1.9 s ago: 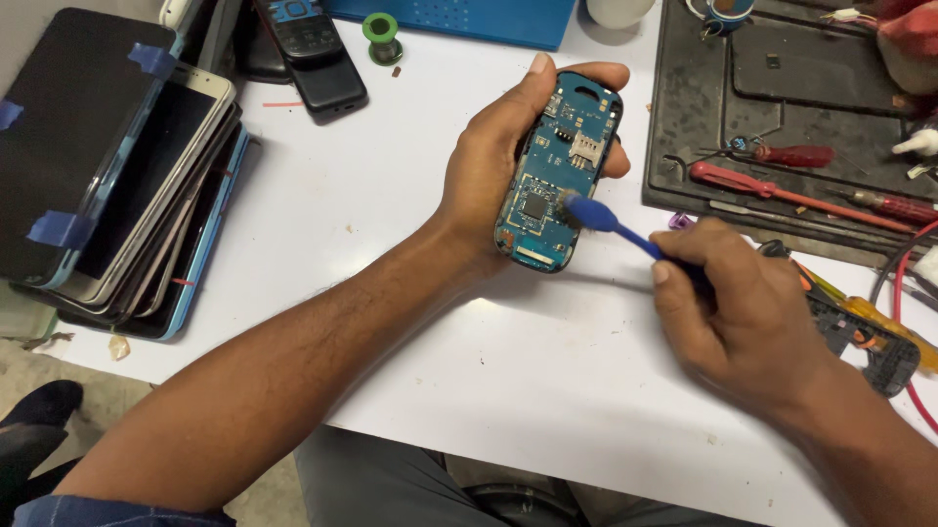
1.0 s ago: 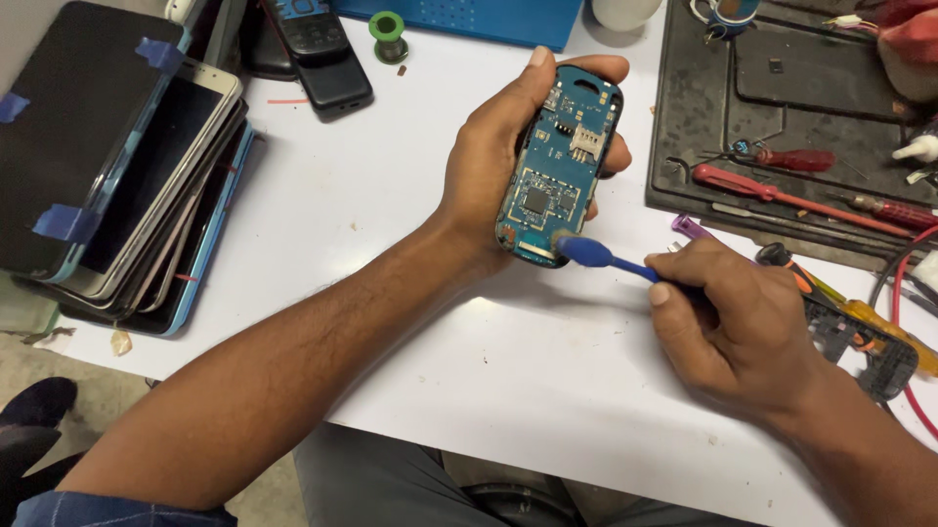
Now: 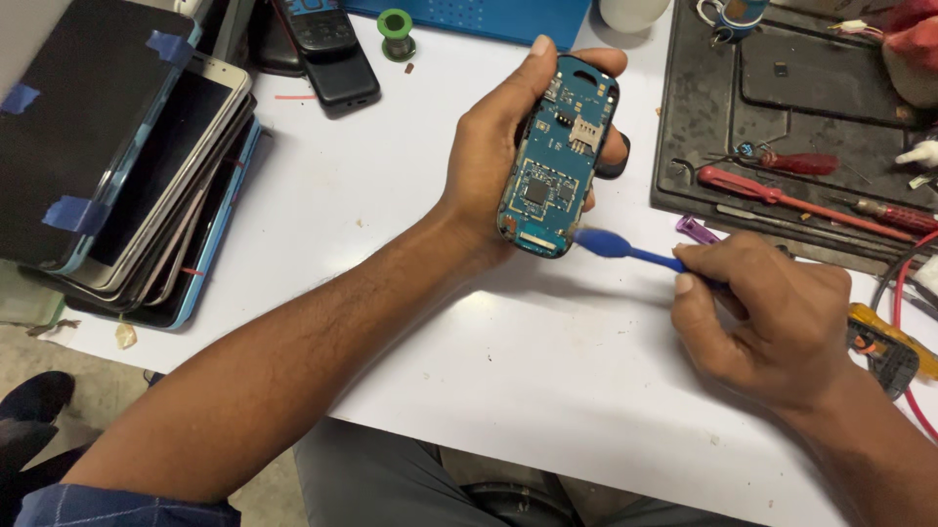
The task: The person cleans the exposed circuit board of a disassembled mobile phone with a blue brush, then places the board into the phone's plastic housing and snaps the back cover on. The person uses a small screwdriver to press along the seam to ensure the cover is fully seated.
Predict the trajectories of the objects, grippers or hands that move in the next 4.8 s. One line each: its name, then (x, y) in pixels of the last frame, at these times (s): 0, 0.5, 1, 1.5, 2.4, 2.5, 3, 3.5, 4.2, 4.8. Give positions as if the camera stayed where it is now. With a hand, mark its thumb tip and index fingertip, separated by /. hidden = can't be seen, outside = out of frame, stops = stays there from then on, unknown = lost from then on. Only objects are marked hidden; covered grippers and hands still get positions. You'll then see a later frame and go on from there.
keypad phone with blue circuit board: (558, 157) (559, 158) (563, 163) (574, 175) (590, 176) (595, 173) (590, 182) (594, 194) (605, 224) (601, 241)
blue toothbrush: (677, 265) (682, 261) (712, 245) (709, 226) (713, 209) (713, 208) (724, 201) (729, 205) (719, 214) (767, 193)
left hand: (537, 40)/(623, 60) (537, 45)/(624, 63) (545, 45)/(633, 67) (557, 61)/(645, 84) (564, 74)/(653, 80) (565, 77)/(650, 76) (578, 97)/(664, 90) (600, 117)/(671, 104) (611, 142)/(682, 154) (627, 158)/(658, 229)
right hand: (682, 278)/(685, 257) (687, 273)/(691, 256) (713, 251)/(726, 235) (714, 235)/(724, 221) (718, 222)/(732, 209) (718, 222)/(732, 208) (727, 215)/(745, 204) (732, 213)/(747, 202) (722, 228)/(733, 211) (772, 199)/(774, 191)

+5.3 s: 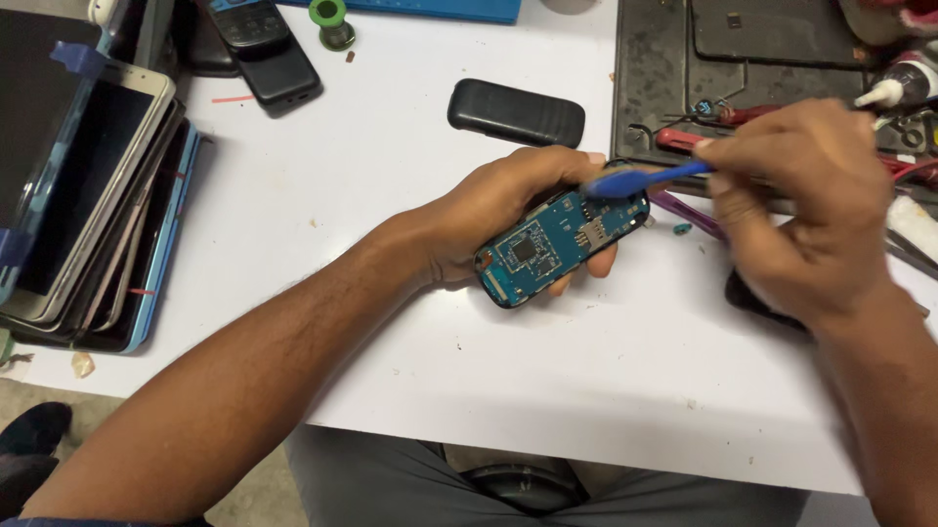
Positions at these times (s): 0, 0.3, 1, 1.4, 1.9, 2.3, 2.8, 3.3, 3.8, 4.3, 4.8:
keypad phone with blue circuit board: (563, 236) (564, 232) (563, 234) (564, 228) (562, 205) (560, 202) (559, 198) (564, 221) (569, 247) stops
blue toothbrush: (698, 167) (721, 160) (699, 170) (731, 154) (709, 163) (710, 160) (628, 215) (690, 173) (694, 184) (672, 199) (599, 248)
left hand: (588, 148)/(606, 212) (588, 145)/(627, 200) (587, 147)/(611, 210) (587, 149)/(619, 217) (586, 145)/(630, 149) (582, 148)/(627, 151) (588, 118)/(635, 158) (611, 133)/(648, 202) (625, 167)/(651, 238) (630, 174)/(655, 244) (621, 174)/(620, 250)
right hand: (712, 173)/(705, 158) (728, 163)/(729, 157) (714, 174)/(713, 167) (749, 160)/(754, 153) (720, 166)/(721, 158) (725, 169)/(726, 160) (653, 214)/(653, 204) (711, 179)/(711, 161) (714, 183)/(706, 161) (690, 195)/(685, 177) (616, 247)/(613, 232)

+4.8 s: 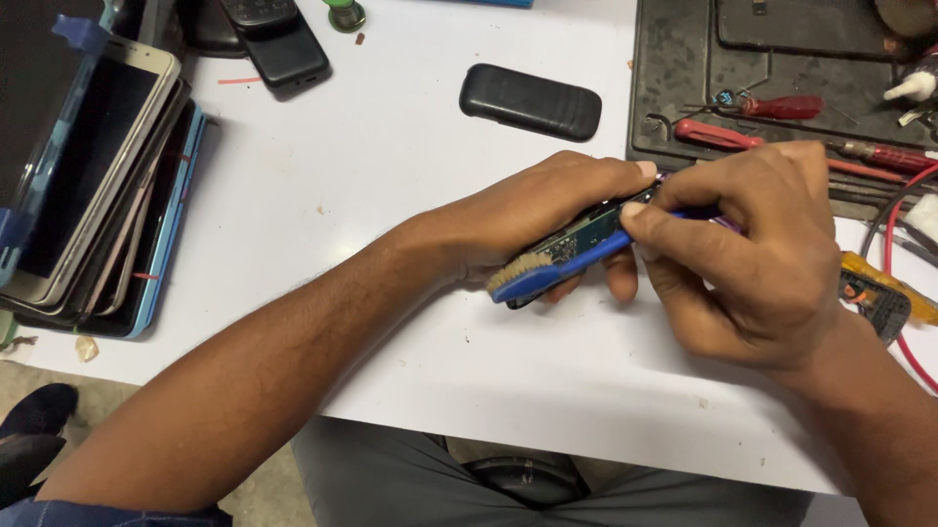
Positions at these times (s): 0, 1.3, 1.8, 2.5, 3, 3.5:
keypad phone with blue circuit board: (580, 240) (570, 234) (564, 235) (565, 192) (558, 175) (558, 173)
blue toothbrush: (616, 242) (714, 174) (745, 155) (737, 145) (719, 155) (694, 172)
left hand: (641, 165)/(636, 244) (630, 151)/(673, 215) (622, 147)/(673, 207) (593, 100)/(659, 132) (577, 67)/(641, 107) (575, 62)/(591, 139)
right hand: (632, 241)/(631, 225) (753, 184)/(756, 164) (763, 163)/(770, 155) (750, 158)/(755, 154) (733, 163)/(736, 157) (705, 179)/(708, 168)

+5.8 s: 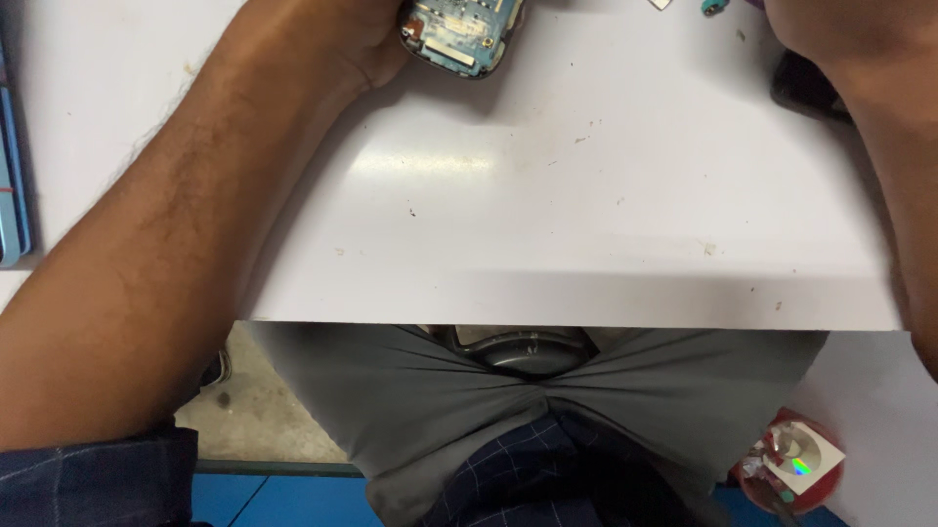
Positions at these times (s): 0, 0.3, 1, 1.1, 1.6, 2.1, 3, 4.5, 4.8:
keypad phone with blue circuit board: hidden outside outside outside outside outside outside (496, 67) (502, 70)
black plastic phone housing frame: (818, 91) (818, 91) (818, 91) (818, 91) (818, 91) (818, 91) (818, 91) (818, 91) (886, 69)

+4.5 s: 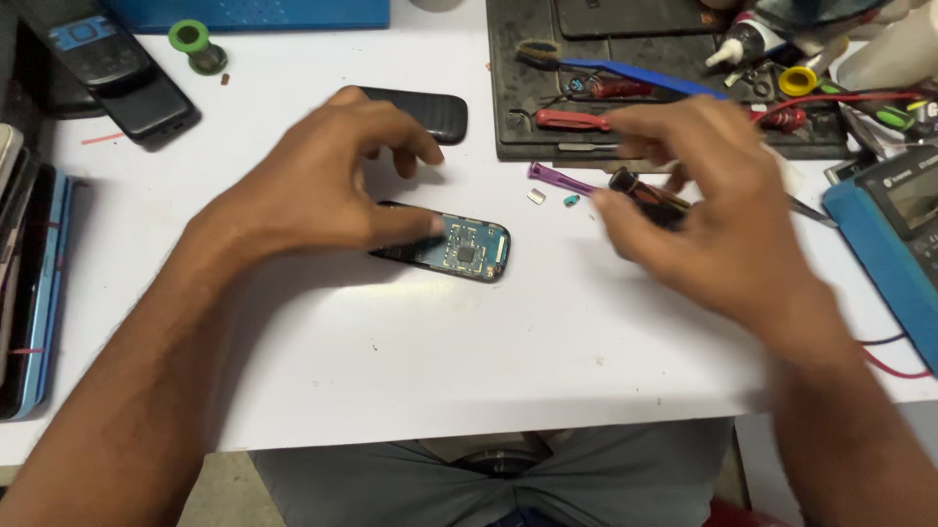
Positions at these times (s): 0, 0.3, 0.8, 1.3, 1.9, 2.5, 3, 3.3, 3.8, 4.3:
keypad phone with blue circuit board: (437, 242) (442, 242) (438, 138) (454, 159) (469, 185) (535, 193) (515, 167) (466, 162) (476, 233) (475, 173)
black plastic phone housing frame: (674, 222) (682, 246) (542, 276) (496, 259) (510, 267) (510, 267) (510, 267) (514, 262) (586, 232) (569, 187)
left hand: (423, 229)/(424, 166) (426, 288)/(442, 217) (438, 185)/(431, 115) (447, 199)/(451, 133) (466, 224)/(473, 149) (494, 225)/(512, 118) (481, 189)/(498, 73) (441, 181)/(456, 83) (456, 229)/(485, 156) (456, 127)/(466, 103)
right hand: (601, 211)/(613, 130) (674, 279)/(678, 193) (542, 302)/(543, 204) (554, 259)/(558, 171) (549, 266)/(565, 176) (620, 187)/(590, 217) (618, 175)/(562, 199) (546, 298)/(558, 224) (590, 259)/(604, 238) (631, 168)/(568, 188)

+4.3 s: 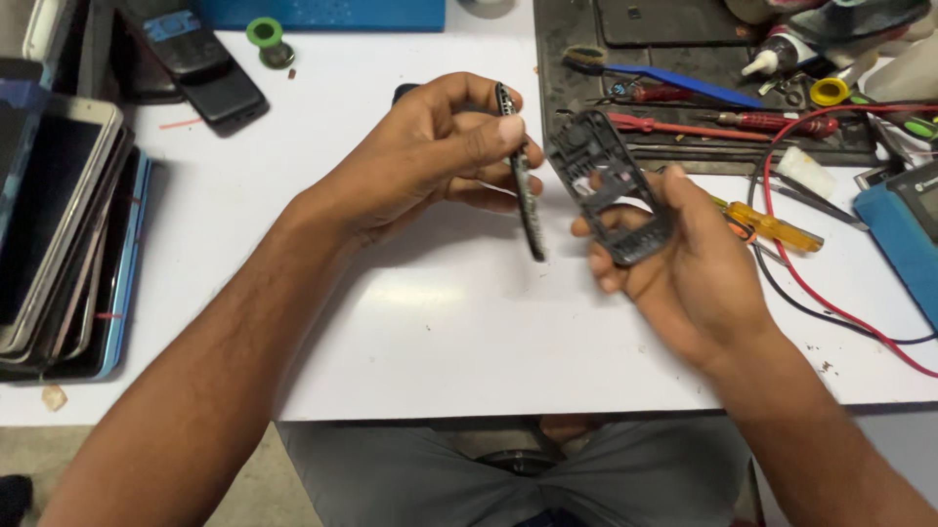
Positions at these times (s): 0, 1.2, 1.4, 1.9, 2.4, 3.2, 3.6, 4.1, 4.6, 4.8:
keypad phone with blue circuit board: (520, 171) (476, 169) (480, 171) (489, 180) (499, 193) (501, 193) (515, 200) (545, 194) (548, 200) (546, 204)
black plastic phone housing frame: (611, 186) (542, 165) (538, 164) (523, 175) (514, 186) (515, 186) (522, 194) (552, 175) (552, 182) (552, 184)
left hand: (511, 126)/(512, 106) (465, 115)/(483, 111) (468, 118)/(484, 110) (489, 142)/(484, 112) (503, 167)/(485, 121) (521, 192)/(495, 122) (511, 157)/(500, 138) (535, 184)/(533, 167) (540, 195)/(531, 177) (538, 194)/(534, 176)
right hand: (669, 171)/(605, 189) (588, 177)/(518, 165) (582, 176)/(515, 164) (546, 199)/(508, 184) (522, 223)/(501, 184) (511, 241)/(494, 200) (528, 222)/(499, 210) (578, 187)/(564, 159) (576, 196)/(572, 174) (571, 199)/(569, 175)

